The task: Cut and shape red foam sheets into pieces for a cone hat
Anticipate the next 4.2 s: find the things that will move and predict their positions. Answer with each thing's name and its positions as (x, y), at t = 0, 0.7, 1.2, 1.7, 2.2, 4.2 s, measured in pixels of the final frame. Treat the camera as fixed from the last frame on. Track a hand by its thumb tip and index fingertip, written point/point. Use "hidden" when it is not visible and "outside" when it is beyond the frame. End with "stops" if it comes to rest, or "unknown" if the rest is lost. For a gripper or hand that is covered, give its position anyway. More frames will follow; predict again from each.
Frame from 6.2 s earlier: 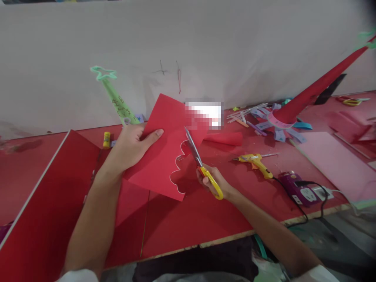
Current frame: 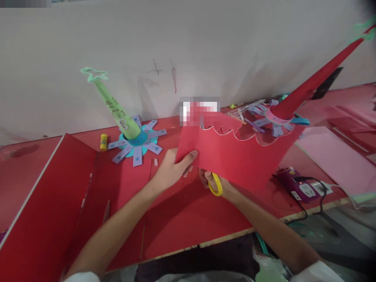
yellow-handled scissors: hidden (214, 181) (210, 176) (206, 170) (202, 165) (201, 170)
red foam sheet: (232, 154) (209, 146) (208, 154) (173, 146) (162, 155) hidden
left hand: (199, 150)/(188, 169) (195, 149)/(184, 164) (189, 144)/(182, 156) (164, 127)/(166, 134) (156, 127)/(147, 142) unknown

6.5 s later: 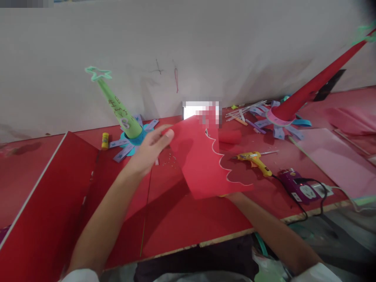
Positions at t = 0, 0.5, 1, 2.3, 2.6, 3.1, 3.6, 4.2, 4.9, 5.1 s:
yellow-handled scissors: hidden (202, 168) (203, 169) (199, 170) (198, 170) (202, 171) (205, 173) stops
red foam sheet: (201, 161) (180, 155) (179, 171) (182, 170) (183, 169) (186, 174) (190, 175) (193, 178) stops
left hand: (175, 130)/(179, 134) (171, 135)/(171, 135) (171, 136)/(165, 147) (178, 139)/(175, 148) (180, 140)/(175, 150) (183, 141)/(179, 152) (186, 142)/(179, 154) (188, 143)/(180, 157) stops

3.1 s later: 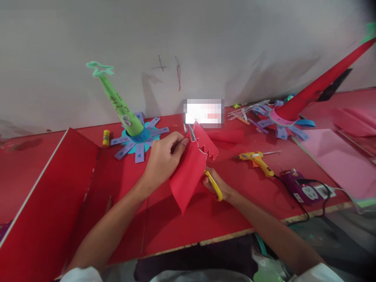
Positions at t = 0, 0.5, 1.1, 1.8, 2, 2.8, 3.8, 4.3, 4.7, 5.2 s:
yellow-handled scissors: (203, 170) (207, 172) (208, 173) (208, 174) (208, 174) (212, 179) (206, 174) (206, 172) (207, 173) (207, 177)
red foam sheet: (188, 172) (192, 174) (195, 177) (195, 179) (195, 179) (198, 180) (188, 183) stops
left hand: (186, 139)/(181, 150) (189, 141)/(181, 153) (190, 141)/(182, 155) (190, 141)/(181, 156) (190, 141)/(181, 156) (188, 140)/(180, 155) (183, 138)/(182, 148) (187, 140)/(184, 151) (188, 141)/(185, 151) (179, 145)/(183, 147)

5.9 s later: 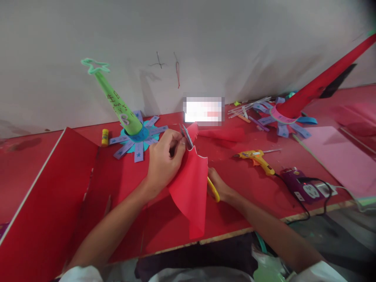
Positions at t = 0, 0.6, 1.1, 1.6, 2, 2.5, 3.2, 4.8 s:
yellow-handled scissors: (207, 176) (208, 177) (205, 173) (207, 175) (185, 175) (184, 176) (186, 175) (201, 158)
red foam sheet: (190, 185) (192, 186) (189, 182) (190, 182) (166, 176) (166, 180) (168, 182) (203, 256)
left hand: (183, 141)/(181, 146) (183, 139)/(181, 146) (181, 139)/(183, 145) (183, 139)/(183, 145) (168, 129)/(170, 128) (173, 145)/(178, 121) (174, 146)/(175, 147) (147, 113)/(153, 128)
right hand: (192, 186)/(195, 183) (197, 184)/(193, 181) (192, 181)/(198, 177) (190, 180)/(198, 176) (187, 186)/(194, 174) (187, 188)/(193, 171) (191, 183)/(196, 171) (193, 167)/(202, 165)

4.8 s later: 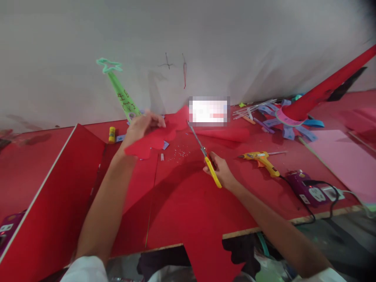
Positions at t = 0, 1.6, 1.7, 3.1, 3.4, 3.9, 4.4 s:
yellow-handled scissors: (206, 157) (232, 149) (232, 149) (226, 150) (223, 154) (213, 158) (212, 161)
red foam sheet: (207, 252) (212, 240) (210, 230) hidden hidden hidden hidden
scalloped red foam strip: (157, 135) (207, 190) (204, 190) (212, 159) (207, 157) (186, 162) (188, 168)
left hand: (158, 111)/(161, 126) (195, 187)/(200, 190) (190, 177)/(191, 181) (205, 164)/(205, 168) (207, 168)/(210, 152) (196, 139)/(194, 143) (198, 141)/(197, 143)
right hand: (198, 166)/(207, 164) (216, 170)/(217, 164) (215, 171)/(216, 165) (210, 164)/(210, 162) (204, 167)/(210, 164) (217, 171)/(201, 167) (213, 178)/(203, 173)

